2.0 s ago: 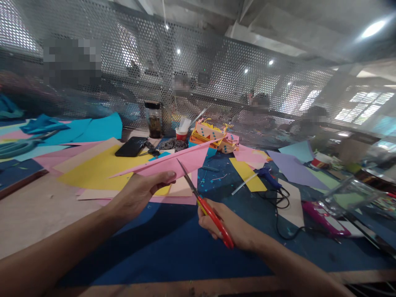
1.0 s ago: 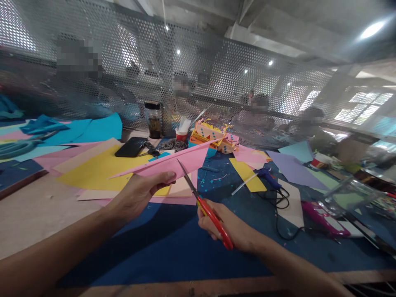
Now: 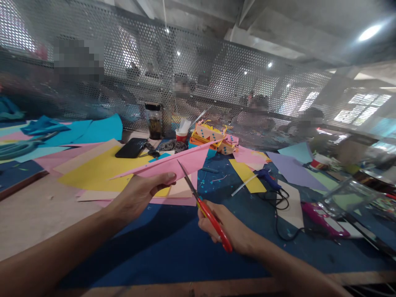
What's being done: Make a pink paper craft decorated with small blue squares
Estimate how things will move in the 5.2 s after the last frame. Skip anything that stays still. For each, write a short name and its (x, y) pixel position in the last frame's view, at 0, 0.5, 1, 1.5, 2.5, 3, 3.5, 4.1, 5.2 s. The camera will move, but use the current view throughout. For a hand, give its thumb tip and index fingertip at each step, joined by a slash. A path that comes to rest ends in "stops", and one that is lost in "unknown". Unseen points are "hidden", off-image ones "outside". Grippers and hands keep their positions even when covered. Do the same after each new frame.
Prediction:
right hand: (200, 224)/(204, 224) (199, 218)/(203, 223) (200, 218)/(204, 225) (202, 221)/(206, 226) (201, 219)/(207, 227) (202, 225)/(203, 227) (202, 218)/(207, 228) stops

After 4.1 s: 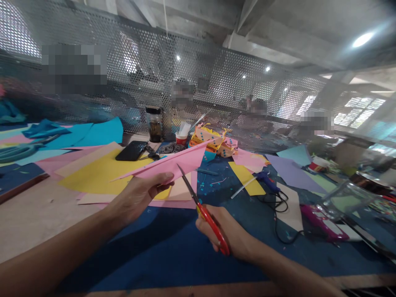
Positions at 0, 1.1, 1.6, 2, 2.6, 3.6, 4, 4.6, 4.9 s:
scissors with red and yellow handles: (204, 211) (204, 211) (204, 211) (204, 211) (204, 211) (204, 212) (204, 211) (218, 210) (239, 176)
right hand: (201, 218)/(208, 231) (200, 218)/(207, 231) (200, 220)/(206, 231) (200, 217)/(207, 232) (201, 217)/(207, 232) (199, 223)/(204, 233) (199, 226)/(203, 232) (209, 229)/(220, 227) (236, 182)/(242, 187)

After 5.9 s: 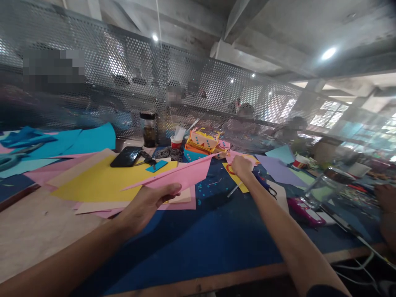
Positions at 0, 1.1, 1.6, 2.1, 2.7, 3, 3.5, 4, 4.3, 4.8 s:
folded pink paper with a rolled edge: (180, 175) (189, 200) (190, 205) (185, 213) (184, 218) (183, 222) (186, 226) stops
left hand: (180, 184)/(179, 188) (192, 206)/(183, 210) (190, 212)/(176, 222) (190, 221)/(180, 226) (170, 239)/(163, 240) (173, 244)/(175, 241) (181, 241)/(184, 243) (178, 243)/(184, 242) (179, 244)/(181, 248) (185, 241)/(181, 249)
right hand: (227, 162)/(230, 160) (207, 191)/(207, 186) (206, 203)/(205, 196) (192, 231)/(193, 223) (198, 222)/(197, 227) (198, 223)/(197, 229) (197, 224)/(195, 219) (198, 222)/(196, 221) (193, 235)/(191, 235) (193, 231)/(192, 231)

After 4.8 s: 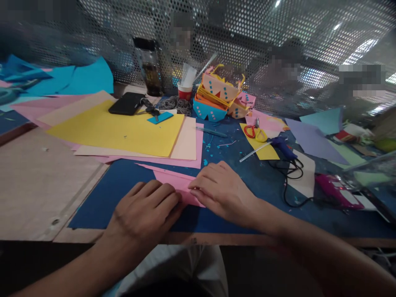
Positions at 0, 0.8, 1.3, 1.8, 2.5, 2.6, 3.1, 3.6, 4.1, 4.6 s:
left hand: (182, 198)/(178, 204) (175, 190)/(175, 196) (175, 189)/(174, 195) (175, 188)/(176, 195) (174, 190)/(176, 195) stops

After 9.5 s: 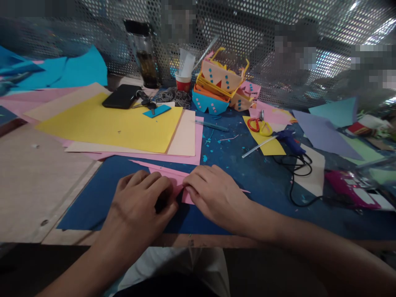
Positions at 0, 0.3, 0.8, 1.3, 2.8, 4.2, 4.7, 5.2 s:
left hand: (170, 192)/(169, 199) (170, 192)/(168, 199) (170, 193)/(169, 198) (169, 193)/(168, 200) (170, 191)/(172, 194) (172, 195)/(177, 196) (170, 200)/(179, 196) (176, 215)/(179, 198)

